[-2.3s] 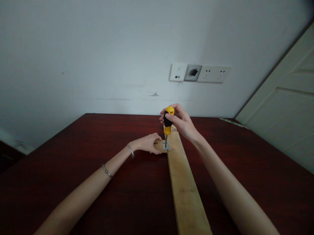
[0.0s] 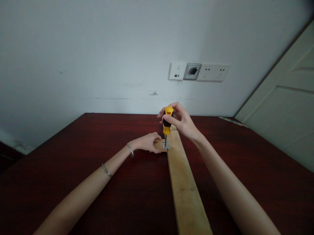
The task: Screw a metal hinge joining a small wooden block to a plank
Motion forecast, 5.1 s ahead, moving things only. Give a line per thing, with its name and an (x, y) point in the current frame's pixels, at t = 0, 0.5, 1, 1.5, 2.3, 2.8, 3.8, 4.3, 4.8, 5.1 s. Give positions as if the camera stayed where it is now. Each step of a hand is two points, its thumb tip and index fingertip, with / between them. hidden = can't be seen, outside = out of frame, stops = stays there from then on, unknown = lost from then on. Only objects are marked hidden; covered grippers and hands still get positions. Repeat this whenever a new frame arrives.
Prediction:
right hand: (164, 116)/(169, 112) (166, 113)/(161, 111) (162, 116)/(162, 109) (162, 119)/(167, 114) (165, 120)/(167, 116) (160, 123)/(168, 123) (167, 123)/(162, 117) (162, 129)/(170, 117) (161, 127)/(161, 118) (165, 121)/(165, 114)

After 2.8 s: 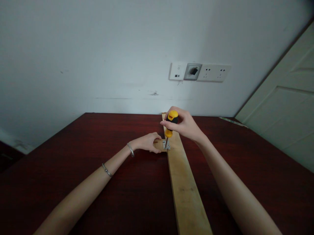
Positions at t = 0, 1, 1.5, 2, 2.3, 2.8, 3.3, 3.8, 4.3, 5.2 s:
yellow and black screwdriver: (170, 129) (167, 128) (168, 130) (168, 129) (171, 126) (180, 124) (178, 125) stops
right hand: (161, 123)/(168, 123) (167, 123)/(162, 117) (162, 129)/(170, 118) (162, 127)/(161, 118) (165, 121)/(166, 114) (176, 118)/(177, 112) (174, 119)/(176, 113) (174, 119)/(175, 114) (173, 119)/(175, 114) (168, 118)/(179, 114)

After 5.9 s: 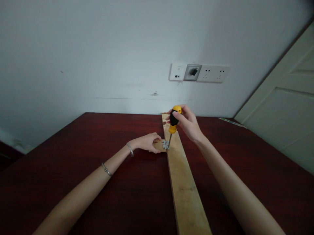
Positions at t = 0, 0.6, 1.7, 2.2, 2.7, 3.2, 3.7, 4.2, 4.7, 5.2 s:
right hand: (174, 112)/(175, 112) (170, 117)/(173, 114) (168, 121)/(173, 114) (172, 116)/(169, 112) (169, 119)/(178, 113) (174, 120)/(168, 113) (168, 120)/(174, 114) (174, 117)/(170, 110) (172, 119)/(171, 111) (174, 123)/(178, 115)

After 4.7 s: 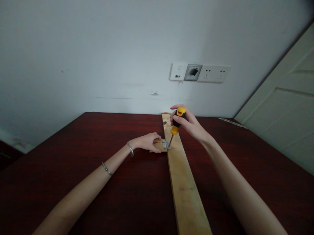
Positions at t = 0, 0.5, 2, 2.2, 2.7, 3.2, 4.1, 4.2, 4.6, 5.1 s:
right hand: (173, 118)/(172, 110) (174, 123)/(179, 114) (176, 120)/(172, 111) (172, 124)/(176, 113) (175, 118)/(170, 112) (176, 118)/(168, 110) (171, 122)/(172, 117) (171, 121)/(177, 116) (174, 118)/(170, 109) (168, 124)/(174, 117)

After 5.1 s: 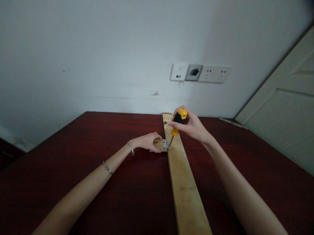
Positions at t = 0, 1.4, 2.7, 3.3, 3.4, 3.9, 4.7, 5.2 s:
right hand: (169, 124)/(174, 117) (175, 118)/(173, 114) (174, 120)/(173, 108) (173, 124)/(178, 112) (174, 122)/(175, 111) (177, 127)/(177, 116) (178, 126)/(178, 117) (173, 125)/(173, 112)

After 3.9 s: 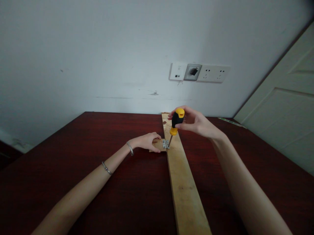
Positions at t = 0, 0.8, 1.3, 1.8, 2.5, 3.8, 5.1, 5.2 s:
right hand: (176, 127)/(176, 116) (177, 125)/(177, 117) (172, 125)/(172, 111) (177, 123)/(176, 118) (179, 121)/(176, 117) (177, 123)/(173, 115) (170, 121)/(174, 112) (172, 119)/(171, 111)

